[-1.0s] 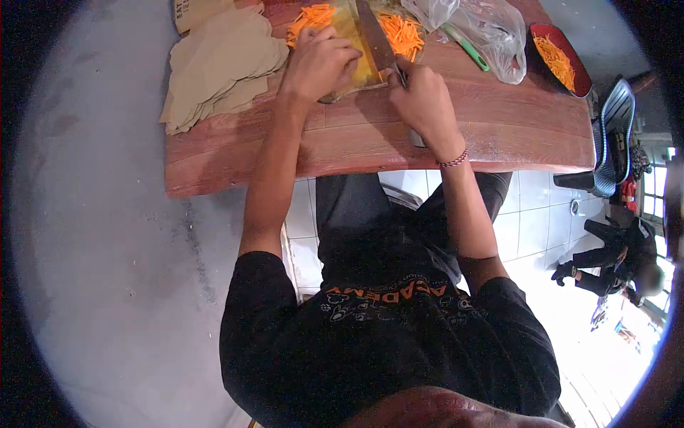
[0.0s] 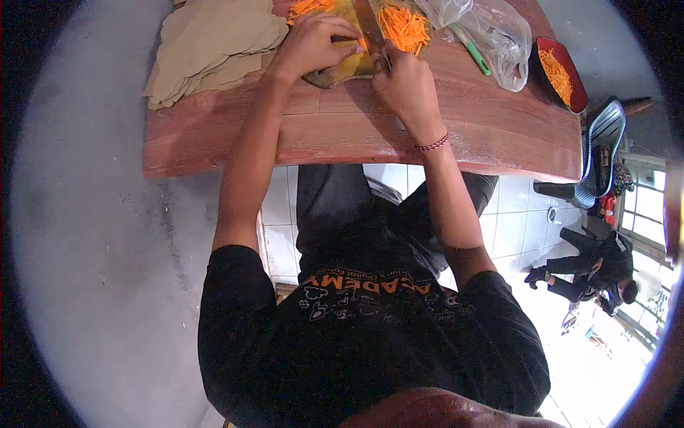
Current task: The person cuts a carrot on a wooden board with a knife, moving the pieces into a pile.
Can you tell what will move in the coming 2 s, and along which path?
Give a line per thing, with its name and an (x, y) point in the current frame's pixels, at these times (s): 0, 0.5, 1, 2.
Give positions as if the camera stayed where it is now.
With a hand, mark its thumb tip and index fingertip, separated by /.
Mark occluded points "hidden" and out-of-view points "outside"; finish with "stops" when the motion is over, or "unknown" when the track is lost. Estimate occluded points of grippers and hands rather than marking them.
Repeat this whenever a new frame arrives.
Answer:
right hand: (375, 69)/(389, 72) (376, 67)/(381, 55) (382, 66)/(389, 54) (378, 76)/(384, 62)

